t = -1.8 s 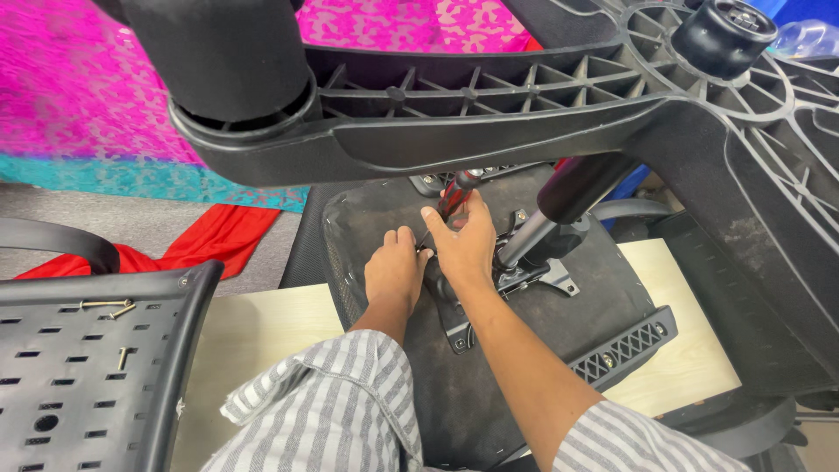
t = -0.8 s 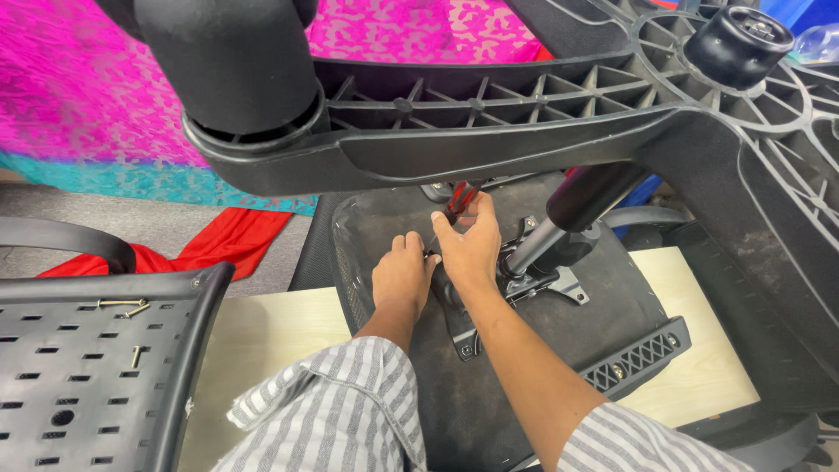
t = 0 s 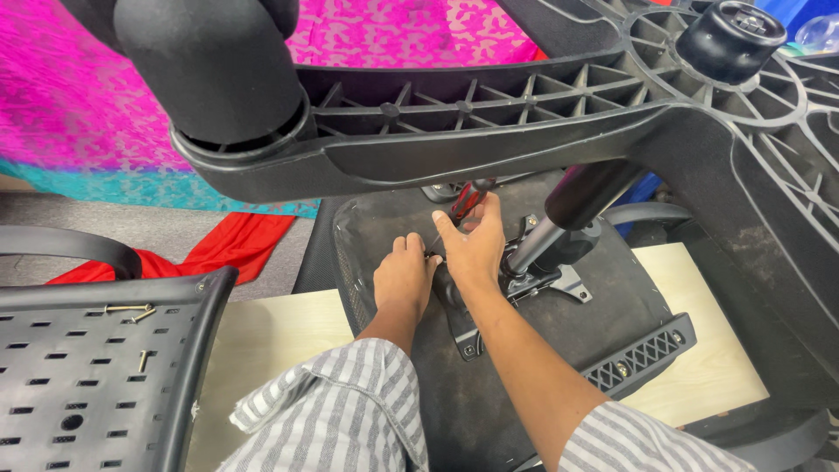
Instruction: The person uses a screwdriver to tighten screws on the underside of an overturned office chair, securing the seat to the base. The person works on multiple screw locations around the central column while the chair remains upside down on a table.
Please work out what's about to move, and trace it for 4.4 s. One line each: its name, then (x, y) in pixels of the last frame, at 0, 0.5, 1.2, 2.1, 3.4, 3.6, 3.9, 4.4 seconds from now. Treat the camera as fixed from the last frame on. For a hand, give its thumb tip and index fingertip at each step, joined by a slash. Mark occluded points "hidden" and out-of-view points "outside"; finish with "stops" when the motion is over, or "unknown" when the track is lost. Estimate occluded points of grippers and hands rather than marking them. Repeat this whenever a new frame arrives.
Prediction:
red and black screwdriver: (460, 208) (466, 209) (459, 205) (463, 207) (461, 214) (457, 214) (434, 212) (432, 209)
right hand: (435, 216)/(465, 198) (448, 222)/(467, 197) (447, 219)/(472, 191) (442, 218)/(469, 200) (440, 222)/(468, 192) (428, 214)/(456, 197) (416, 216)/(437, 208) (415, 217)/(437, 210)

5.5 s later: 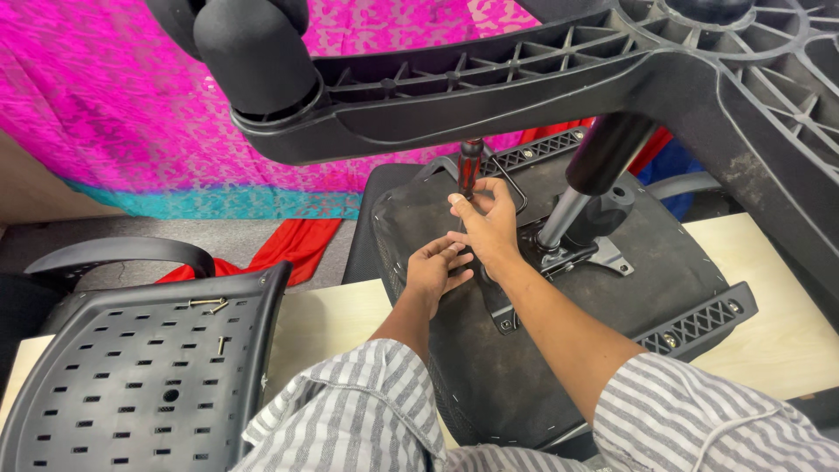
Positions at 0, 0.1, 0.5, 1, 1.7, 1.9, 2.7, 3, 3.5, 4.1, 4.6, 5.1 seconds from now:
red and black screwdriver: (467, 184) (467, 184) (469, 183) (473, 186) (485, 186) (491, 188) (482, 187) (486, 185) (490, 185) (493, 188) (475, 186) (490, 187)
right hand: (453, 199)/(471, 187) (456, 199)/(469, 186) (461, 192)/(470, 182) (459, 197)/(480, 178) (474, 194)/(485, 172) (471, 193)/(485, 176) (472, 200)/(483, 171) (466, 195)/(486, 175) (478, 201)/(495, 168) (473, 196)/(486, 177) (465, 200)/(472, 185) (473, 195)/(477, 184)

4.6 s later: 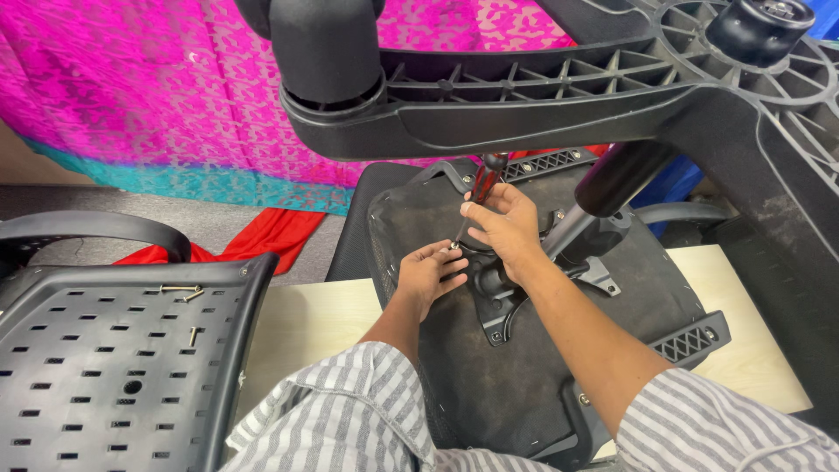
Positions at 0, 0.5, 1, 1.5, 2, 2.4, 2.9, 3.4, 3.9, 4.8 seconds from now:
red and black screwdriver: (477, 195) (491, 198) (476, 196) (468, 197) (481, 195) (480, 195) (484, 199) (470, 198) (471, 202) (431, 237)
left hand: (443, 249)/(451, 243) (442, 251)/(447, 243) (445, 251)/(451, 244) (447, 245)/(454, 243) (448, 245)/(454, 240) (446, 246)/(451, 242) (444, 246)/(450, 241) (445, 244)/(451, 240) (442, 241)/(447, 240) (423, 261)/(440, 254)
right hand: (466, 208)/(474, 194) (474, 203)/(478, 193) (461, 205)/(475, 207) (458, 213)/(458, 196) (461, 205)/(474, 194) (471, 211)/(485, 175) (463, 205)/(478, 193) (451, 213)/(466, 198) (451, 221)/(463, 207) (419, 256)/(428, 227)

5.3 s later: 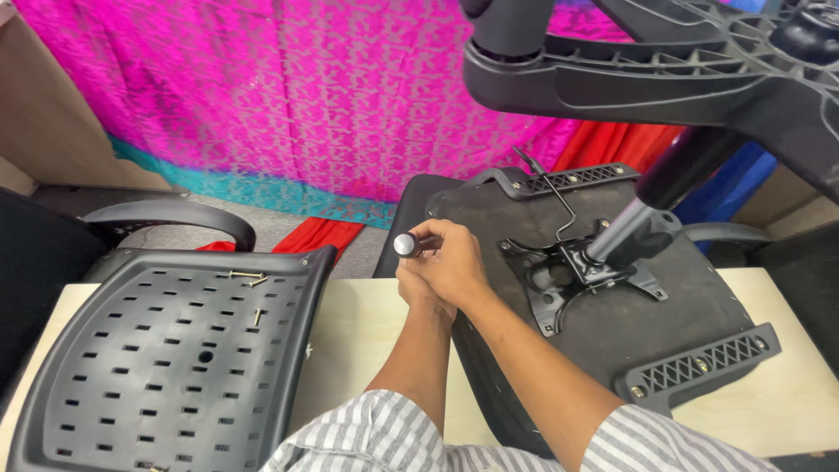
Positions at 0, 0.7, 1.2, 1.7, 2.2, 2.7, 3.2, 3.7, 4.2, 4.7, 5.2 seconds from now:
red and black screwdriver: (417, 245) (291, 294) (255, 308) (243, 308) (293, 258) (501, 227) (652, 260) (634, 308) (704, 361) (635, 357) (614, 387)
black office chair seat with five-leg wheeled base: (663, 184) (663, 184) (663, 184) (663, 184) (663, 184) (663, 184) (663, 184) (649, 170) (639, 180) (641, 245) (674, 201)
left hand: (413, 248)/(431, 240) (280, 288)/(309, 261) (259, 307)/(282, 286) (238, 322)/(261, 288) (281, 268)/(322, 247) (436, 225)/(439, 225) (621, 233)/(567, 172) (691, 150)/(635, 123) (656, 135)/(626, 130) (648, 151)/(622, 152) (655, 154)/(633, 147)
right hand: (408, 260)/(411, 241) (281, 310)/(282, 293) (249, 328)/(254, 309) (237, 334)/(245, 316) (281, 284)/(295, 260) (480, 225)/(505, 219) (624, 250)/(631, 266) (618, 317)/(626, 316) (638, 351)/(630, 336) (627, 369)/(618, 345) (605, 396)/(604, 389)

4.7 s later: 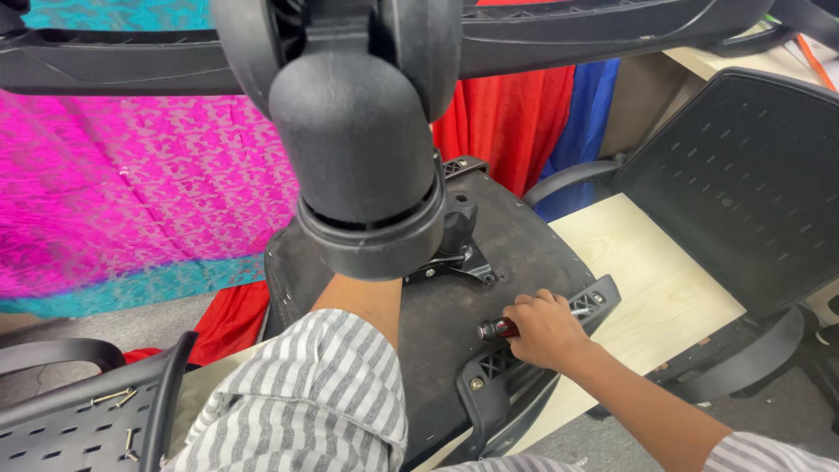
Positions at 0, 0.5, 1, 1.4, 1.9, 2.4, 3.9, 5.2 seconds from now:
red and black screwdriver: (524, 324) (503, 361) (470, 394) (488, 371) (542, 282) (517, 218) (470, 190) (474, 195)
black office chair seat with five-leg wheeled base: (426, 229) (408, 186) (407, 187) (413, 175) (398, 182) (380, 187) (376, 193) (381, 196)
small metal screw: hidden hidden (490, 246) (490, 246) (490, 246) (490, 246) (470, 241) (476, 243)
left hand: (436, 133)/(423, 140) (433, 136)/(418, 134) (432, 147)/(414, 130) (437, 151)/(422, 147) (411, 138)/(392, 142) (395, 139)/(389, 154) (387, 133)/(386, 148) (394, 134)/(372, 145)
right hand: (519, 338)/(508, 317) (496, 374)/(495, 367) (477, 408)/(475, 400) (483, 383)/(483, 372) (521, 289)/(530, 272) (509, 213)/(501, 178) (466, 185)/(485, 173) (490, 187)/(465, 194)

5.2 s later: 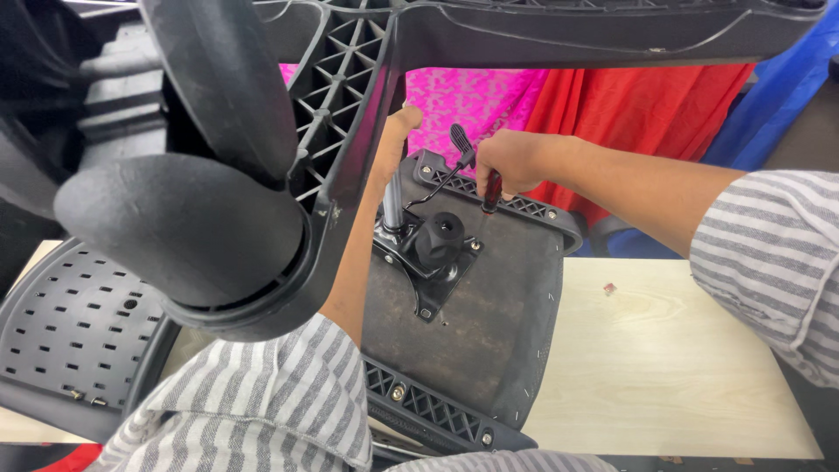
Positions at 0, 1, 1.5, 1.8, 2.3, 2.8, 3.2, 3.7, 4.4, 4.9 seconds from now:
black office chair seat with five-leg wheeled base: (391, 164) (389, 155) (387, 154) (385, 151) (378, 152) stops
left hand: (419, 106)/(404, 111) (413, 113)/(384, 109) (415, 123)/(386, 119) (416, 125)/(368, 118) (413, 155)/(351, 135) (472, 177)/(472, 170) (482, 225)/(483, 205) (482, 228)/(483, 209) (472, 225)/(474, 202) (476, 206)/(476, 196)
right hand: (511, 194)/(484, 192) (483, 184)/(507, 189) (501, 203)/(495, 191) (485, 203)/(504, 197) (487, 200)/(492, 189) (482, 186)/(484, 165) (480, 174)/(499, 154) (486, 180)/(503, 161) (477, 205)/(493, 191) (478, 210)/(488, 203)

